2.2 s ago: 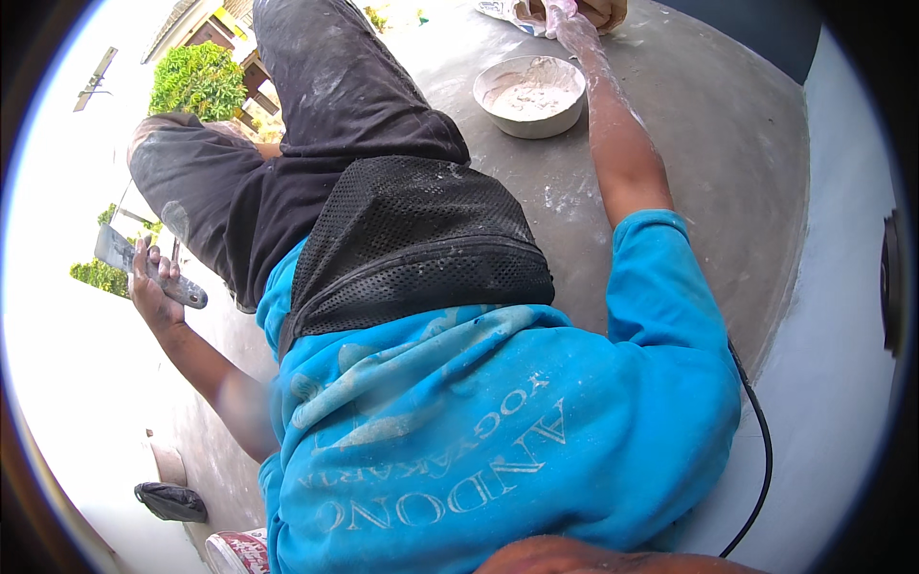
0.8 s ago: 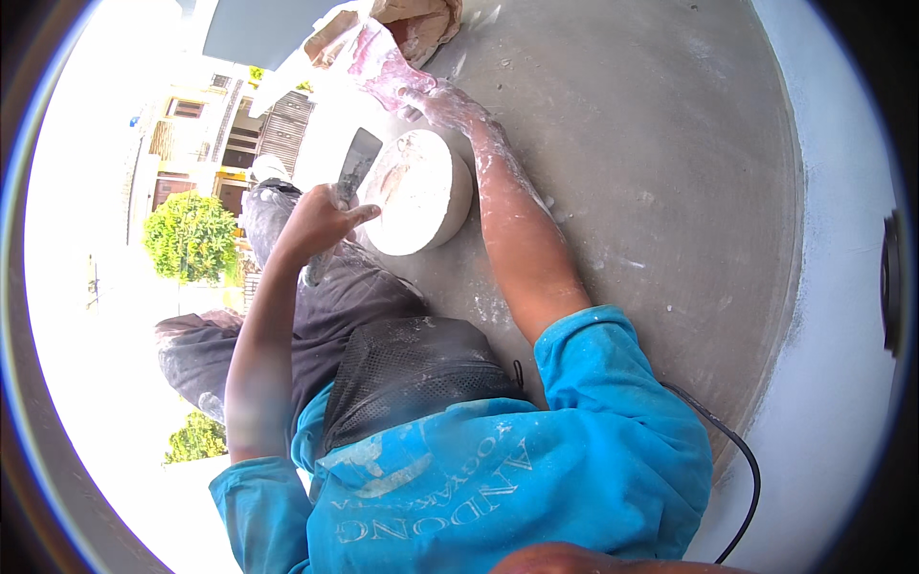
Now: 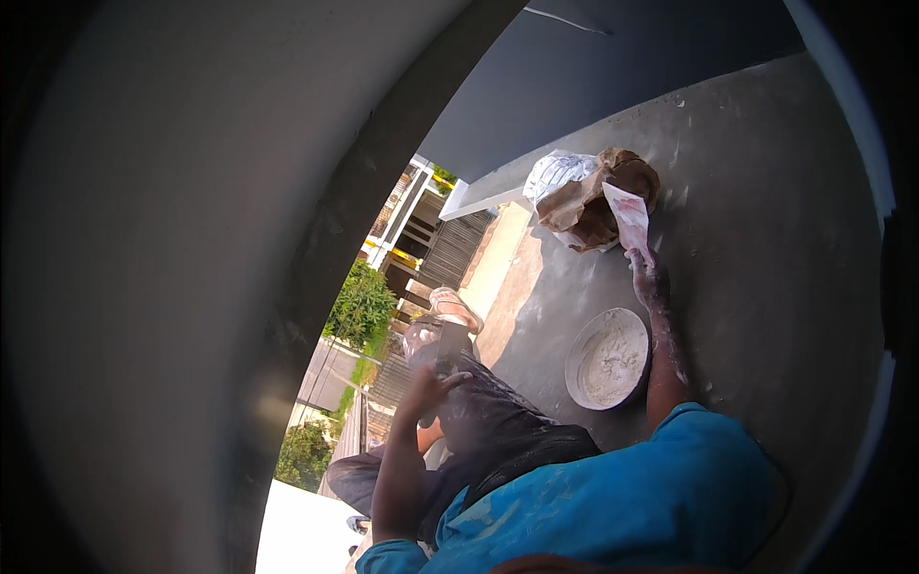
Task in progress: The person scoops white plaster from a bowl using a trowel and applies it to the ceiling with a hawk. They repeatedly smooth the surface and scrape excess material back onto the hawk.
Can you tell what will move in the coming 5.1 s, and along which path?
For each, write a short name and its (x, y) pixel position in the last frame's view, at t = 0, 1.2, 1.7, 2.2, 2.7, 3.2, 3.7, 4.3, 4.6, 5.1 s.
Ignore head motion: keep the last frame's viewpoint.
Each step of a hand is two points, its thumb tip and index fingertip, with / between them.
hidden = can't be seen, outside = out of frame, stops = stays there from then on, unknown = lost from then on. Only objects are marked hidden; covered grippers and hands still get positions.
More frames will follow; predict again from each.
metal putty knife: (438, 380) (586, 367) (595, 365) (582, 360) (581, 341) (583, 332) (575, 327) (541, 296) (514, 264) (499, 278)
pink plastic plaster spreader (hawk): (627, 218) (644, 201) (641, 203) (607, 228) (571, 227) (581, 228) (592, 226) (621, 217) (600, 234) (560, 246)
left hand: (470, 378)/(455, 377) (576, 373)/(575, 369) (591, 376)/(589, 364) (581, 377)/(585, 361) (578, 359)/(585, 337) (591, 345)/(581, 339) (585, 342)/(572, 322) (558, 308)/(538, 302) (532, 271)/(511, 268) (515, 272)/(506, 269)
right hand: (631, 251)/(630, 251) (635, 224)/(619, 224) (632, 230)/(618, 232) (608, 256)/(585, 267) (588, 261)/(583, 259) (592, 257)/(585, 260) (599, 254)/(587, 267) (642, 221)/(636, 215) (624, 225)/(611, 214) (589, 238)/(571, 225)

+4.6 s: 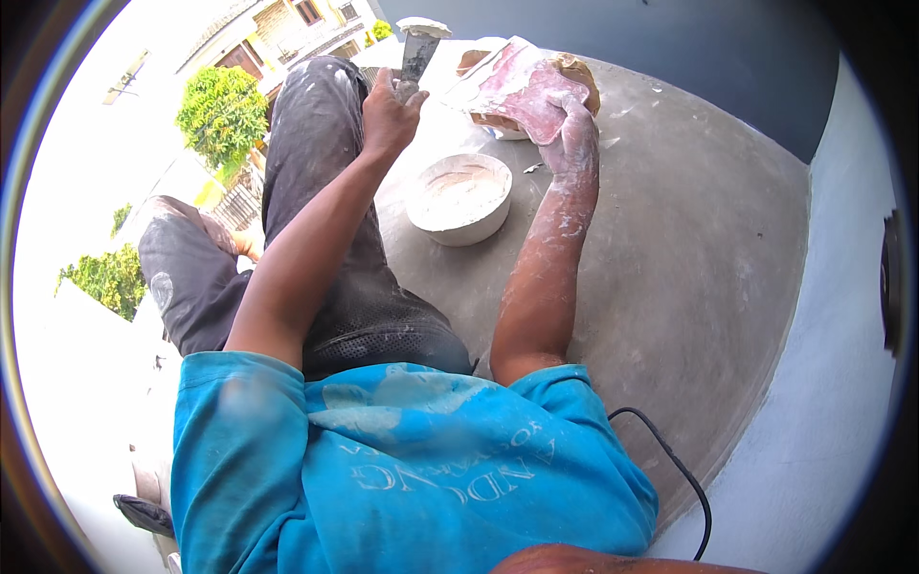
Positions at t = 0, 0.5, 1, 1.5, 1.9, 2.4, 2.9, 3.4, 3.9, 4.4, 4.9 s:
metal putty knife: (409, 77) (385, 83) (385, 72) (408, 75) (402, 68) (357, 66) (261, 88) (241, 135) (294, 118) (434, 74) (411, 52)
pink plastic plaster spreader (hawk): (523, 90) (474, 71) (475, 63) (502, 54) (590, 70) (591, 69) outside outside outside (583, 11) (484, 29)
left hand: (425, 94)/(403, 81) (406, 85)/(398, 77) (400, 80)/(398, 68) (412, 83)/(408, 69) (426, 63)/(419, 56) (384, 43)/(385, 46) (268, 101)/(278, 88) (246, 152)/(257, 121) (303, 125)/(323, 103) (426, 70)/(441, 103) (397, 37)/(428, 72)
right hand: (556, 93)/(545, 82) (513, 74)/(497, 63) (514, 80)/(497, 57) (539, 80)/(529, 54) (607, 77)/(605, 70) (614, 72)/(607, 63) outside unknown

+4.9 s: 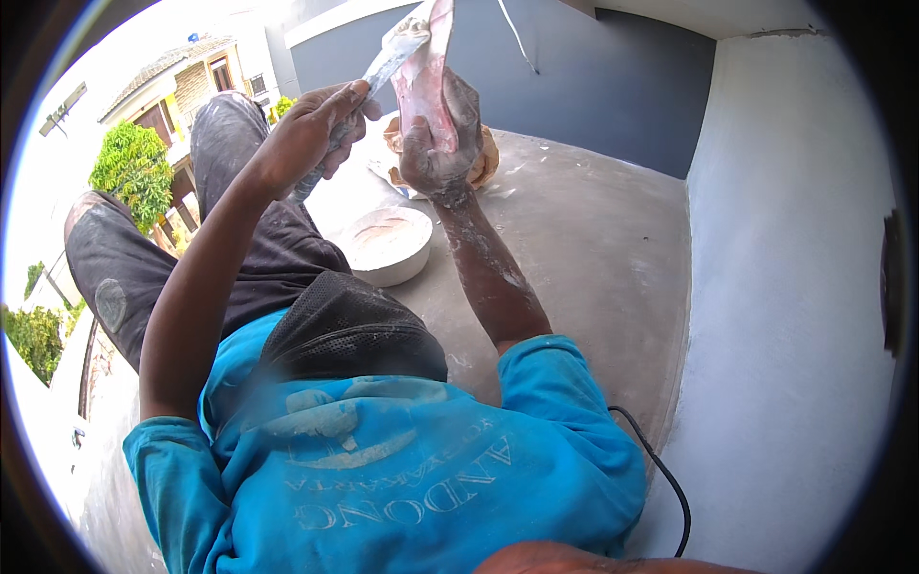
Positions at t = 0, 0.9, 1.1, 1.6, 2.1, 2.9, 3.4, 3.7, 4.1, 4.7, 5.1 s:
metal putty knife: (362, 93) (317, 133) (311, 137) (300, 136) (287, 139) (276, 150) (270, 153) (279, 150) (275, 156) (270, 158) (265, 158)
pink plastic plaster spreader (hawk): (427, 75) hidden hidden hidden hidden (551, 4) (554, 3) (556, 3) (559, 3) outside (517, 4)
left hand: (355, 79)/(371, 114) (313, 118)/(326, 150) (306, 120)/(319, 152) (297, 123)/(312, 150) (284, 127)/(297, 155) (269, 135)/(286, 161) (265, 139)/(283, 164) stops
right hand: (421, 116)/(441, 70) outside outside outside outside outside outside outside outside outside outside

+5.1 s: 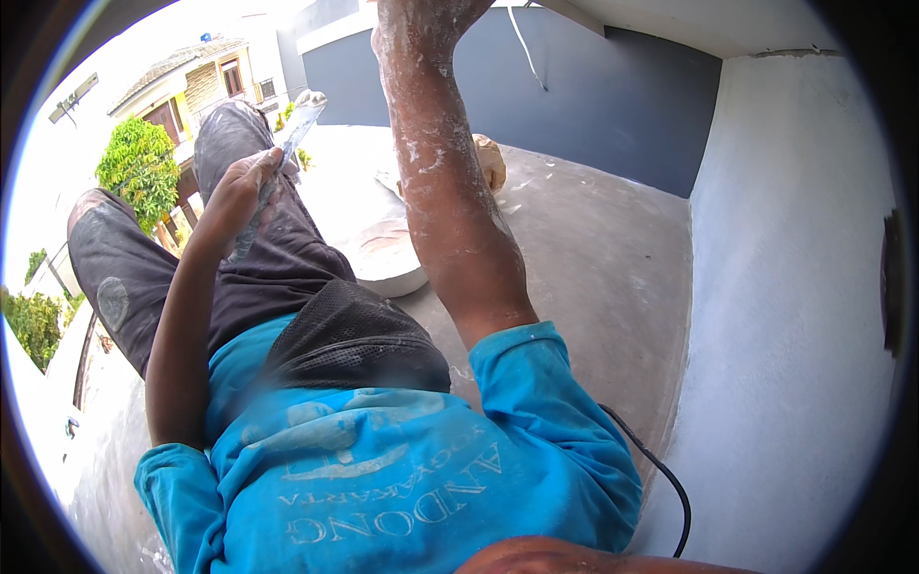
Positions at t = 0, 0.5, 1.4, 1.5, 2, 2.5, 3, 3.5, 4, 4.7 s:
metal putty knife: (274, 162) (270, 162) (271, 166) (274, 164) (263, 175) (264, 149) (244, 119) (265, 110) (246, 118) (226, 125)
pink plastic plaster spreader (hawk): (530, 20) (536, 32) (588, 15) (594, 25) (607, 32) (621, 39) (340, 119) (408, 87) (588, 36) (598, 42)
left hand: (274, 148)/(291, 174) (268, 150)/(278, 177) (269, 152)/(281, 178) (270, 150)/(282, 176) (257, 159)/(273, 181) (267, 136)/(278, 155) (261, 114)/(265, 86) (262, 113)/(271, 91) (245, 127)/(247, 113) (228, 131)/(228, 116)
right hand: outside (514, 25)/(544, 10) outside (606, 19)/outside outside (636, 39)/(623, 21) (391, 124)/(357, 97) (466, 105)/(443, 70) (589, 15)/(571, 1) (586, 25)/(612, 19)

